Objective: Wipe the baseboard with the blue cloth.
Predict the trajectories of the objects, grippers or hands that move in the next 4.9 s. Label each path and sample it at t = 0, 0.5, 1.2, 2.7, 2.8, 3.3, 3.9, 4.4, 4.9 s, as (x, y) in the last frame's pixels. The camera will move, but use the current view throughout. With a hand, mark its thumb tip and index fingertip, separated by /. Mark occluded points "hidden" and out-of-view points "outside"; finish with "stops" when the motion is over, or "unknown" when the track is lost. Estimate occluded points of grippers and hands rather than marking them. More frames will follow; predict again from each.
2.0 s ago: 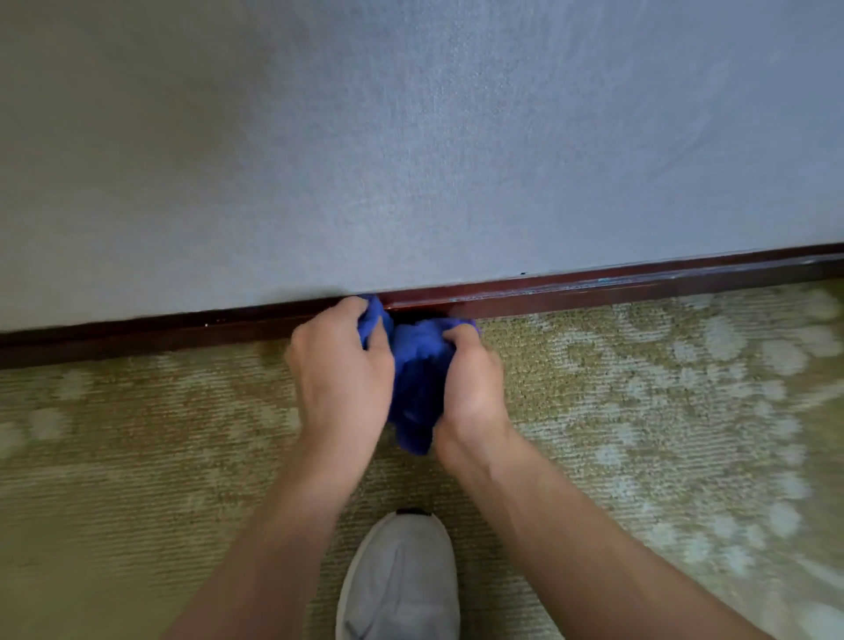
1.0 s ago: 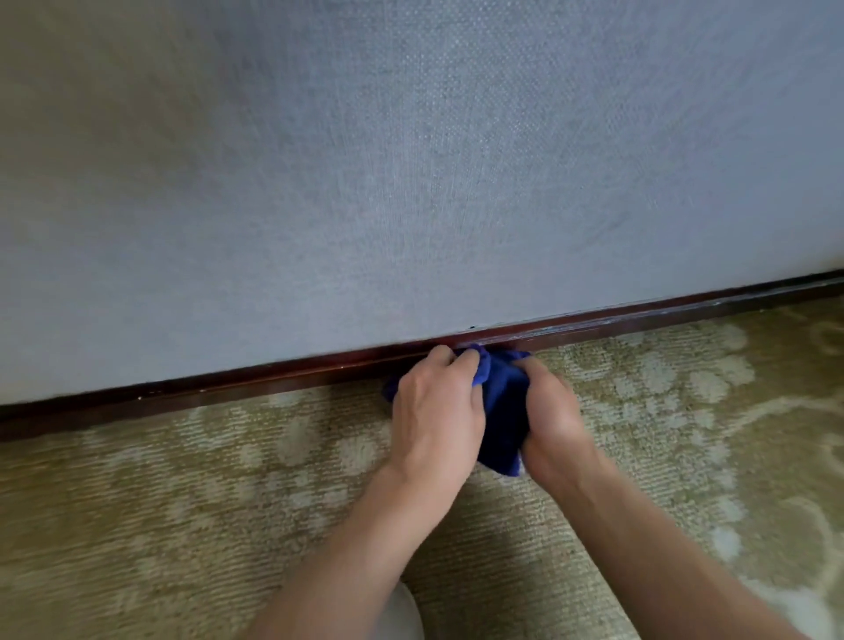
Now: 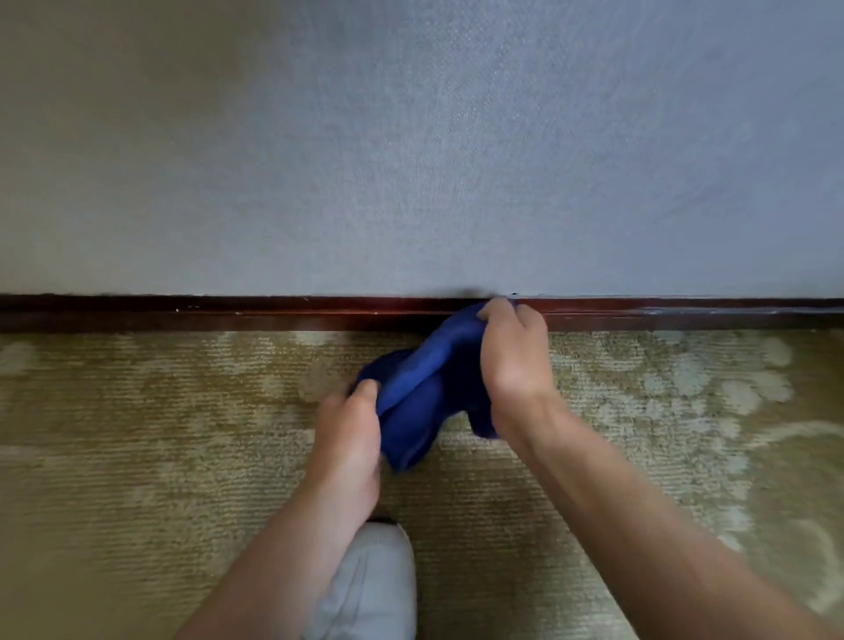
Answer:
blue cloth: (433, 380) (341, 389) (703, 441) (683, 382) (694, 375) (696, 367) (683, 366) (735, 368) (803, 367)
left hand: (375, 380)/(390, 368) (282, 386)/(300, 365) (604, 339)/(645, 403) (656, 354)/(656, 343) (668, 345)/(674, 337) (670, 320)/(664, 332) (659, 316)/(620, 323) (711, 319)/(670, 317) (803, 328)/(771, 320)
right hand: (504, 306)/(486, 316) (401, 321)/(386, 327) (797, 375)/outside (717, 355)/(693, 341) (727, 353)/(719, 338) (725, 337)/(712, 327) (698, 337)/(681, 324) (742, 339)/(759, 331) (793, 335)/(810, 338)

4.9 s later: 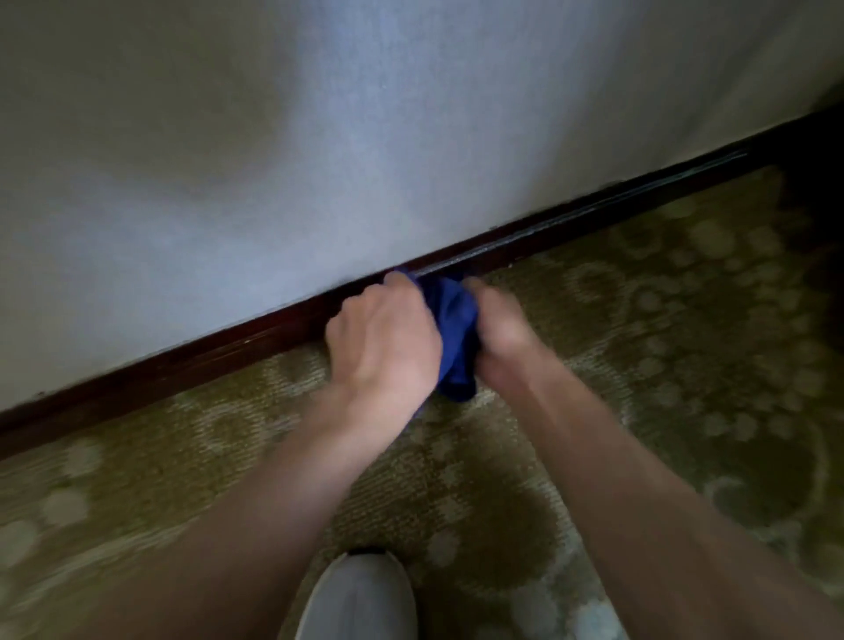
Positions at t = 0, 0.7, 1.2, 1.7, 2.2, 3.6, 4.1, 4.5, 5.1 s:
blue cloth: (450, 330) (499, 397) (461, 347) (481, 307) (449, 327) (502, 285) (562, 263) (619, 243) (602, 255)
left hand: (410, 298)/(394, 294) (442, 342)/(464, 344) (405, 283)/(419, 304) (438, 265)/(445, 293) (391, 299)/(412, 303) (450, 274)/(467, 270) (527, 251)/(528, 240) (571, 236)/(572, 228) (552, 253)/(547, 242)
right hand: (457, 290)/(449, 296) (550, 313)/(537, 307) (502, 293)/(487, 300) (507, 262)/(498, 270) (482, 279)/(466, 274) (573, 208)/(562, 209) (634, 187)/(617, 194) (685, 163)/(652, 175) (657, 168)/(625, 186)

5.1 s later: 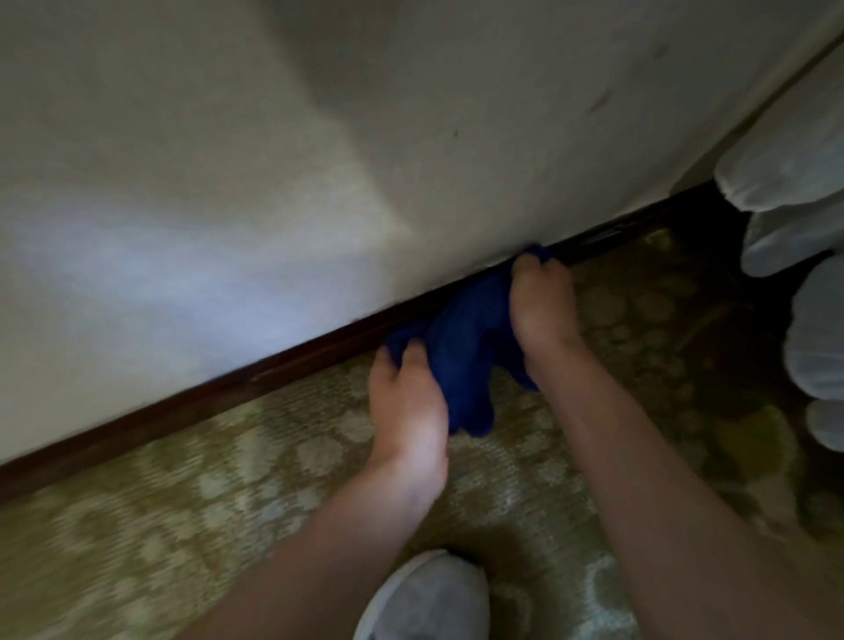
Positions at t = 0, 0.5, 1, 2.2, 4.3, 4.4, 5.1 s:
blue cloth: (470, 340) (348, 388) (454, 335) (509, 323) (645, 252) (599, 276) (540, 309)
left hand: (416, 343)/(419, 326) (289, 373)/(288, 362) (398, 324)/(418, 318) (472, 315)/(498, 303) (599, 250)/(600, 245) (560, 261)/(561, 270) (499, 302)/(511, 300)
right hand: (513, 259)/(498, 267) (385, 326)/(384, 313) (512, 272)/(497, 269) (561, 245)/(545, 257) unknown

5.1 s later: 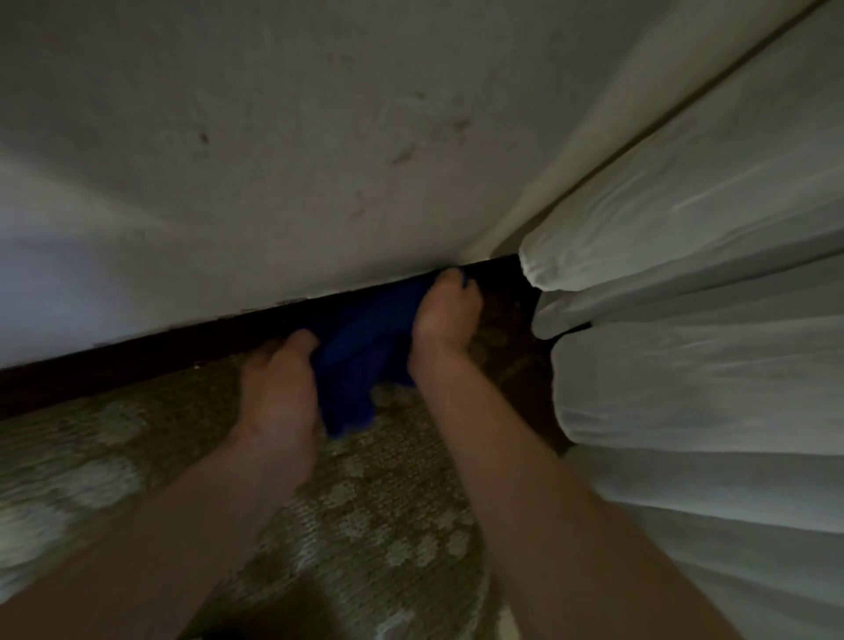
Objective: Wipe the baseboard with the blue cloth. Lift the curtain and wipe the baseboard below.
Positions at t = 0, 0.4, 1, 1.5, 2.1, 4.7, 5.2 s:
blue cloth: (364, 350) (416, 333) (477, 629) outside outside hidden (634, 480)
white curtain: (712, 310) (712, 310) (712, 310) (712, 310) outside (761, 348) (743, 333)
left hand: (318, 339)/(335, 338) (384, 335)/(410, 329) (478, 635)/(470, 571) outside outside outside outside
right hand: (450, 277)/(443, 275) (471, 271)/(457, 267) (527, 631)/(484, 590) outside outside unknown

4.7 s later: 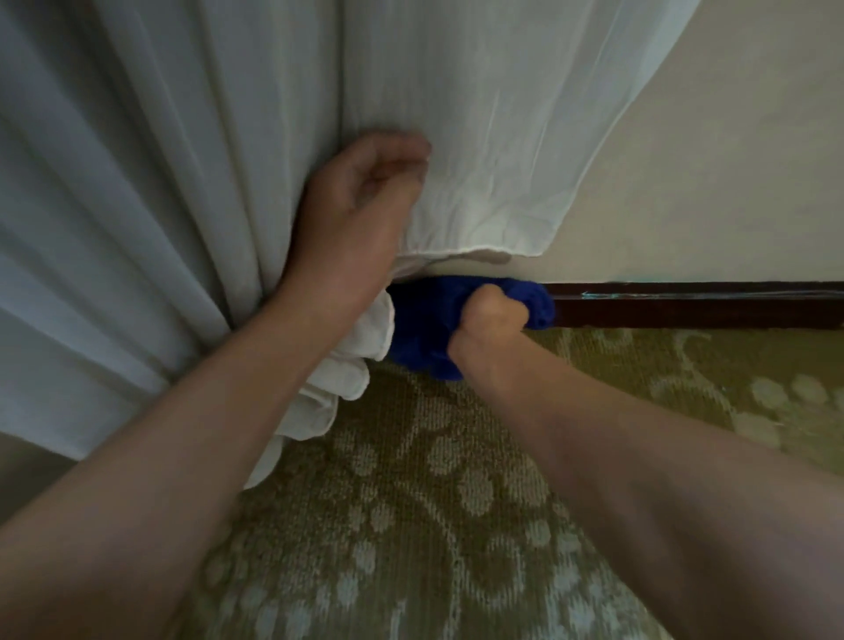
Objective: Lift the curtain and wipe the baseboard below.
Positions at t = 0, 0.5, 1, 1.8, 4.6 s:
blue cloth: hidden (410, 314) (486, 325) (532, 328) (533, 332)
white curtain: (290, 165) (278, 172) (327, 164) (403, 167) (447, 149)
left hand: (415, 173)/(429, 150) (394, 191)/(407, 168) (446, 218)/(462, 202) (545, 210)/(547, 217) (535, 88)/(570, 191)

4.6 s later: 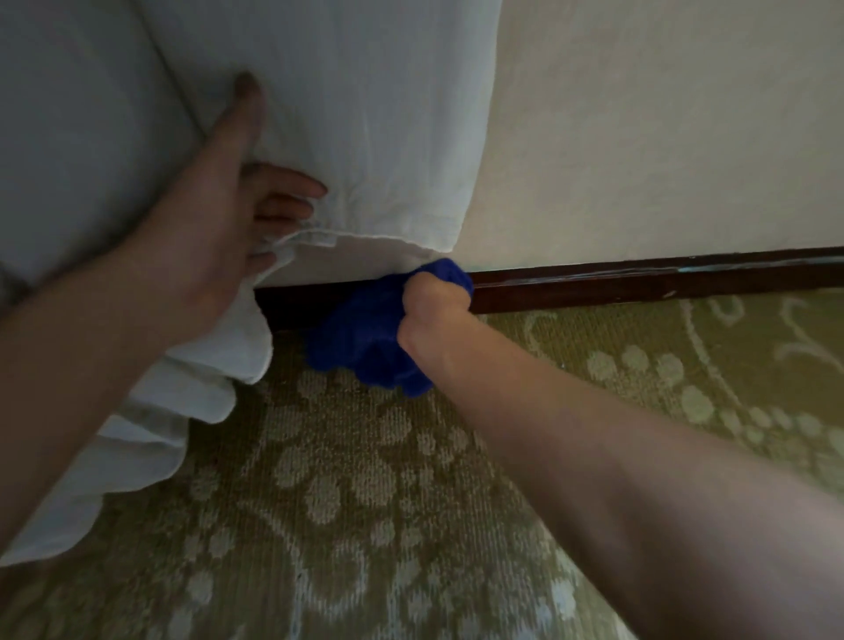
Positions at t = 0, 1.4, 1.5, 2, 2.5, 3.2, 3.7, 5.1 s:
blue cloth: (377, 330) (451, 316) (446, 318) (536, 319) (500, 331) (553, 315) (558, 313) (567, 320)
white curtain: (211, 145) (363, 63) (382, 86) (505, 236) stops
left hand: (246, 81)/(341, 191) (369, 124)/(383, 154) (386, 157)/(397, 165) (523, 258)/(499, 264) (448, 313)/(460, 320) (522, 265)/(505, 272) (535, 283)/(500, 292) (537, 280)/(472, 293)
right hand: (404, 285)/(417, 289) (488, 276)/(498, 293) (484, 280)/(488, 297) (539, 277)/(535, 281) (527, 292)/(501, 298) (579, 284)/(570, 289) (585, 272)/(575, 286) (602, 295)/(592, 299)

